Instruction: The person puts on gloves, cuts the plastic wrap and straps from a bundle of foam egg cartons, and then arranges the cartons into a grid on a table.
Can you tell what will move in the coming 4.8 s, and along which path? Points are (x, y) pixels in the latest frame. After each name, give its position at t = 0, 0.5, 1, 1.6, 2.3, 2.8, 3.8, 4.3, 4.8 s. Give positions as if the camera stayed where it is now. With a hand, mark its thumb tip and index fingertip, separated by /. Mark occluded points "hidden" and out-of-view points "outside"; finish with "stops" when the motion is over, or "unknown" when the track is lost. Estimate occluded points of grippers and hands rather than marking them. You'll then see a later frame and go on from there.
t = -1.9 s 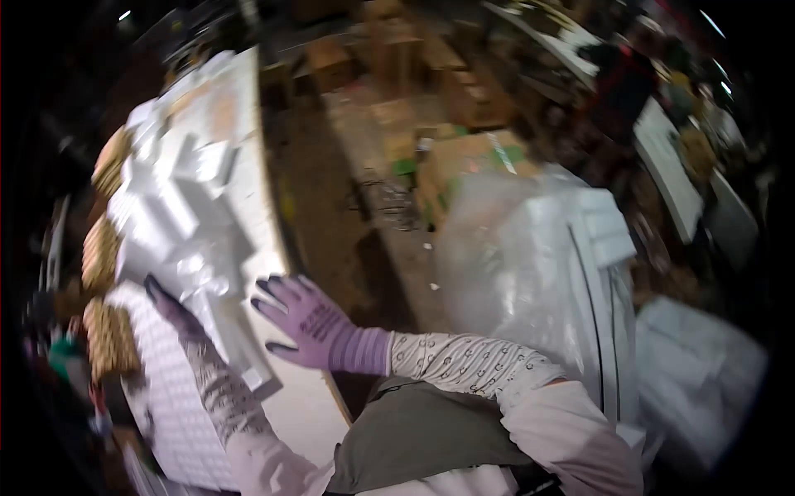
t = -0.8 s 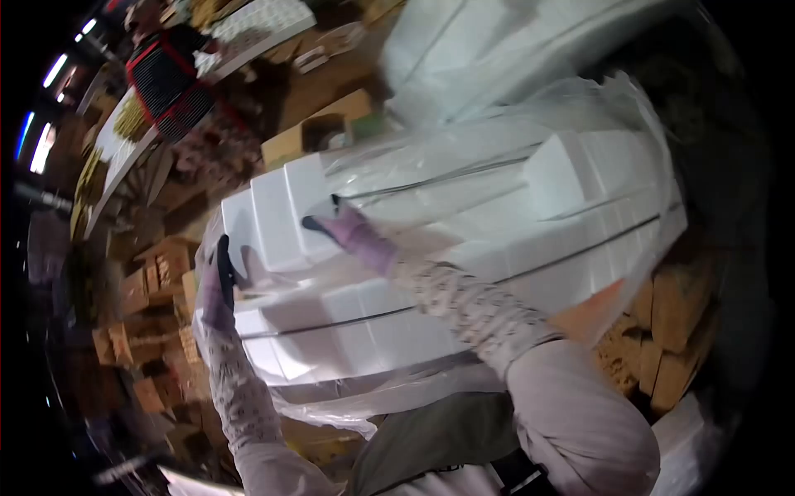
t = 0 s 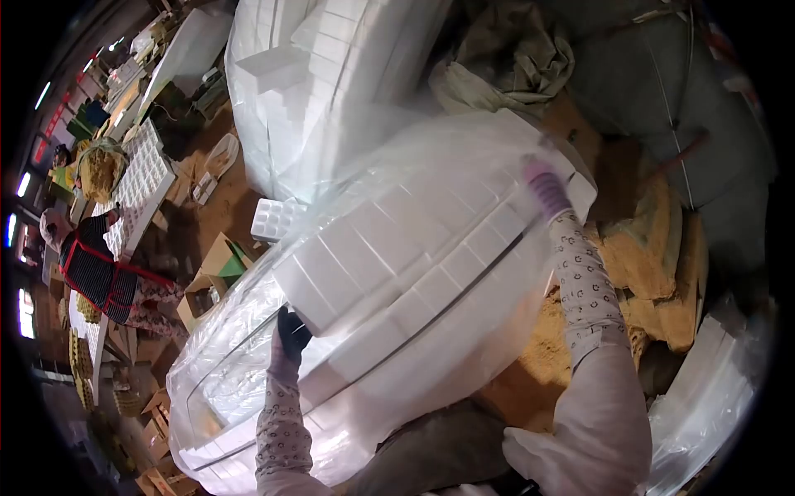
long stack of white foam egg cartons: (391, 236) (415, 212) (379, 220) (193, 486) outside outside hidden hidden hidden
left hand: (283, 309)/(303, 313) (292, 309)/(302, 305) (302, 341)/(263, 316) outside outside outside outside (273, 392)/(254, 373) (271, 371)/(262, 359)
right hand: (519, 160)/(520, 176) (527, 140)/(538, 142) (520, 131)/(529, 131) (310, 174)/(309, 163) outside outside outside/(217, 491) (296, 253)/(298, 234) (263, 242)/(264, 234)

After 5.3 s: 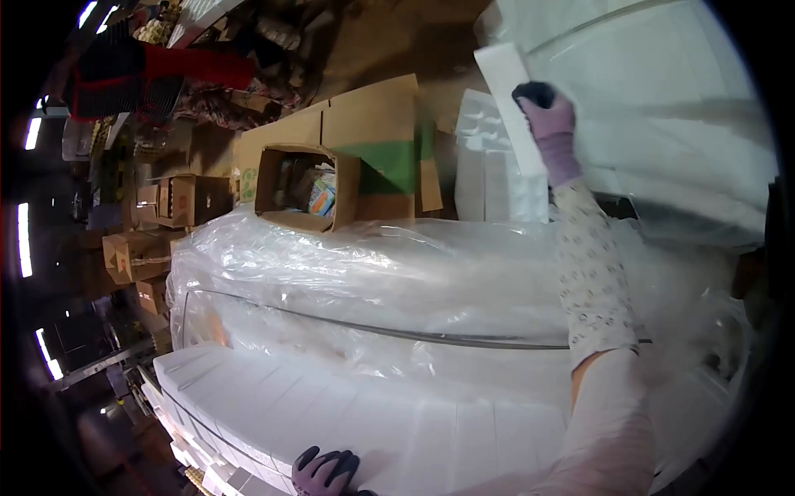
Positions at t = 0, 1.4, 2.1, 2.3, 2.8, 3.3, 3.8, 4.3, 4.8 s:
white foam egg carton: (512, 109) (440, 320) (440, 320) (440, 320) (440, 320) (440, 320) (440, 320) (440, 320) (422, 238)
white foam egg carton: hidden (355, 361) (380, 386) (380, 386) (380, 386) (380, 386) (380, 386) (380, 386) (454, 303)
white foam egg carton: (515, 192) (515, 192) (515, 192) (511, 186) (409, 276) (402, 401) (402, 401) (402, 401) (488, 393)
white foam egg carton: hidden hidden hidden hidden hidden hidden (400, 447) (466, 424) (590, 394)
left hand: (371, 492)/(353, 458) outside/(274, 457) (340, 482)/(306, 455) (341, 481)/(312, 453) (327, 489)/(282, 456) (318, 482)/(283, 455) outside/(256, 452) (225, 394)/(235, 362) (335, 384)/(359, 356)
right hand: (518, 95)/(522, 87) (451, 452)/(434, 433) (522, 218)/(534, 224) (532, 206)/(544, 208) (585, 278)/(583, 264) unknown

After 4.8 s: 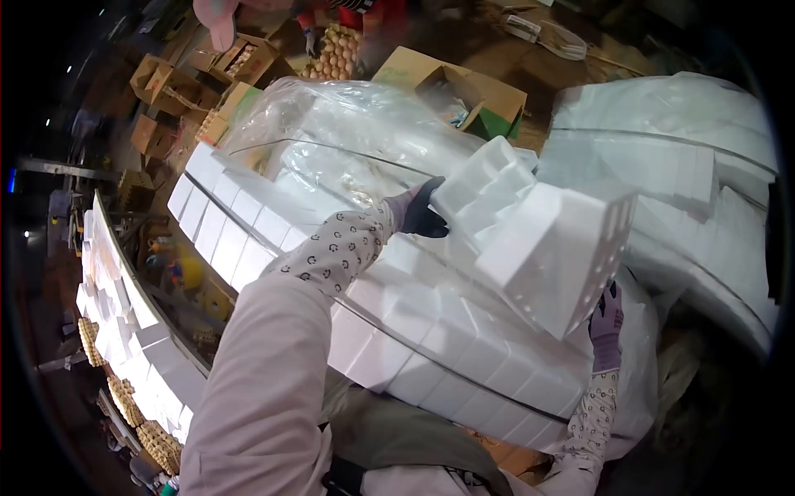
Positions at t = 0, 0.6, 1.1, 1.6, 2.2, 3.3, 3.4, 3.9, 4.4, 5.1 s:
white foam egg carton: (478, 186) (508, 200) (289, 146) (194, 329) (147, 276) hidden hidden hidden hidden hidden
white foam egg carton: (503, 217) (551, 198) (186, 148) (140, 321) (115, 270) hidden hidden hidden hidden hidden
white foam egg carton: (534, 248) (583, 266) (195, 344) (127, 350) (86, 259) hidden hidden hidden hidden hidden
white foam egg carton: (590, 260) (627, 284) hidden (97, 310) (74, 244) hidden hidden hidden hidden hidden
white foam egg carton: hidden hidden hidden (164, 402) (164, 402) (164, 402) (164, 402) (164, 402) (172, 401) (118, 342)
white foam egg carton: hidden hidden hidden (142, 445) hidden hidden hidden hidden (227, 412) (166, 431)
white foam egg carton: hidden hidden hidden hidden hidden (120, 342) (120, 342) (120, 342) (120, 342) (102, 269)
left hand: (456, 197)/(467, 196) (488, 168)/(517, 178) (150, 287)/(149, 231) (130, 384)/(125, 366) (98, 310)/(97, 306) (106, 306)/(112, 310) (110, 312)/(118, 317) (137, 416)/(144, 426) (203, 422)/(210, 422) (141, 421)/(148, 437)
right hand: (600, 300)/(599, 284) (626, 309)/(634, 291) (318, 297)/(301, 245) (108, 275)/(106, 265) (87, 210)/(89, 209) (118, 277)/(116, 282) (119, 287)/(117, 295) (130, 348)/(129, 350) (153, 388)/(155, 379) (101, 271)/(104, 270)

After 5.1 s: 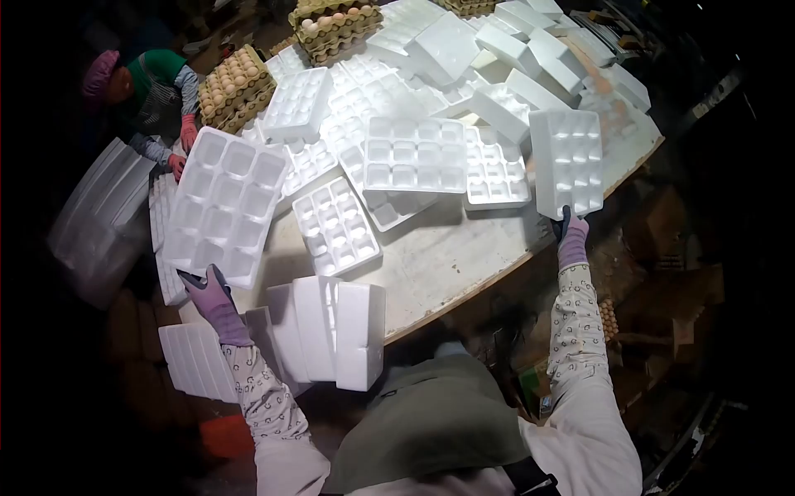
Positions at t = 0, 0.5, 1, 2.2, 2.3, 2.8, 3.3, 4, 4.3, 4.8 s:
long stack of white foam egg cartons: (280, 341) (280, 341) (280, 341) (346, 215) (362, 182) (336, 189) stops
white foam egg carton: (224, 207) (247, 197) stops
white foam egg carton: (568, 164) (549, 55) hidden hidden hidden hidden hidden hidden hidden hidden
white foam egg carton: hidden hidden hidden (212, 276) (222, 271) (224, 357) (223, 336) (190, 326) (192, 325) (195, 320)
white foam egg carton: hidden hidden hidden (585, 138) (576, 119) (299, 240) (224, 316) (214, 300) (217, 305) (219, 299)
white foam egg carton: hidden hidden hidden hidden hidden (360, 253) (360, 253) (318, 325) (286, 342) (254, 357)
left hand: (207, 265)/(182, 264) (565, 145)/(517, 123) (275, 386)/(245, 376) (189, 309)/(192, 300) (194, 306)/(203, 296) (203, 394)/(213, 384) (203, 360)/(193, 356) (219, 346)/(212, 329) (216, 350)/(207, 330) (216, 352)/(197, 332)
right hand: (563, 201)/(562, 205) (559, 221)/(549, 227) (462, 259)/(469, 237) (608, 161)/(611, 158) (612, 137)/(615, 136) (473, 254)/(521, 203) (244, 316)/(260, 302) (287, 358)/(296, 331) (284, 391)/(274, 364) (273, 391)/(254, 374)

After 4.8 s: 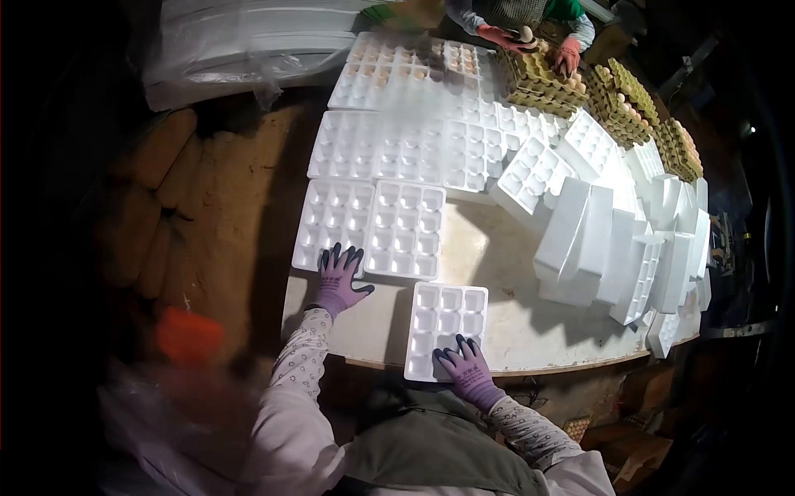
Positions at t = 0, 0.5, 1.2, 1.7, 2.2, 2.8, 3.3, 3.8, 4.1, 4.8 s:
white foam egg carton: (534, 176) (534, 176) (534, 176) (534, 176) (534, 176) (481, 254) (478, 239) stops
white foam egg carton: (447, 332) (318, 330) (321, 322) (321, 316) stops
white foam egg carton: (562, 227) (562, 227) (554, 231) (412, 332) (396, 324) stops
white foam egg carton: hidden hidden (591, 227) (591, 227) (591, 227) (591, 227) (563, 266) (521, 314) (490, 346) (485, 336)
left hand: (370, 290)/(361, 250) (250, 348)/(243, 337) (281, 343)/(278, 341) (292, 345)/(312, 324) (346, 328)/(332, 307) (376, 362)/(352, 336) (408, 379)/(387, 351) (396, 457)/(361, 457) (406, 461)/(380, 456) (466, 390)/(470, 360)
right hand: (448, 379)/(439, 351) (331, 379)/(315, 353) (528, 263)/(567, 245) (391, 382)/(395, 353) (396, 320)/(401, 286) (508, 304)/(511, 294) (569, 267)/(597, 249) (406, 432)/(395, 408) (487, 413)/(492, 391) (518, 327)/(538, 304)

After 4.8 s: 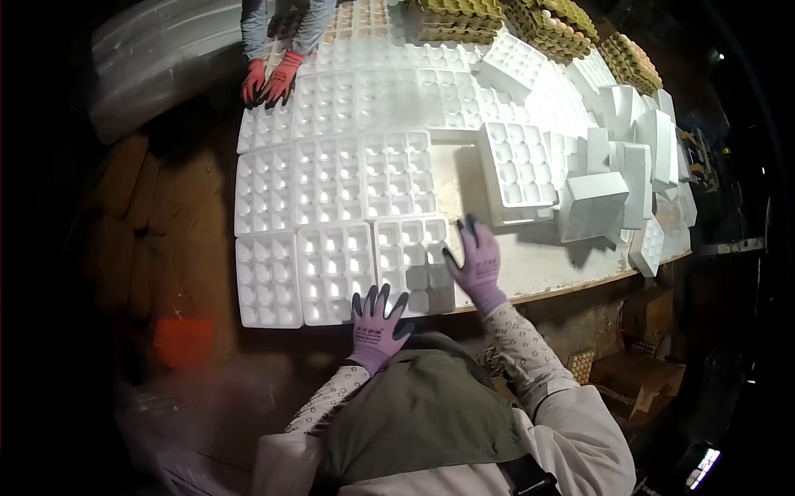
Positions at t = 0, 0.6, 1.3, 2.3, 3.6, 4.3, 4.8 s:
white foam egg carton: (414, 267) (416, 260) (434, 259) (434, 259) hidden hidden hidden
white foam egg carton: (518, 167) (474, 165) (488, 171) (488, 171) hidden hidden hidden
white foam egg carton: (593, 206) (593, 206) (603, 198) (499, 276) (523, 251) stops
white foam egg carton: hidden hidden (642, 180) (582, 267) (550, 257) (530, 261) (530, 261)
white foam egg carton: hidden hidden hidden (598, 166) (598, 166) (607, 205) (605, 254)
white foam egg carton: hidden hidden hidden (637, 180) (647, 187) (653, 234) (641, 184)
left hand: (409, 327)/(404, 294) (419, 319)/(423, 284) (480, 283)/(473, 252) (476, 290)/(464, 289) (600, 235)/(594, 200) (618, 237)/(602, 226) (596, 243)/(583, 234)
right hand: (446, 252)/(462, 223) (446, 211)/(469, 189) (609, 223)/(627, 214) (577, 312)/(582, 298) (634, 219)/(644, 206) (642, 270)/(638, 259) (618, 211)/(622, 198)

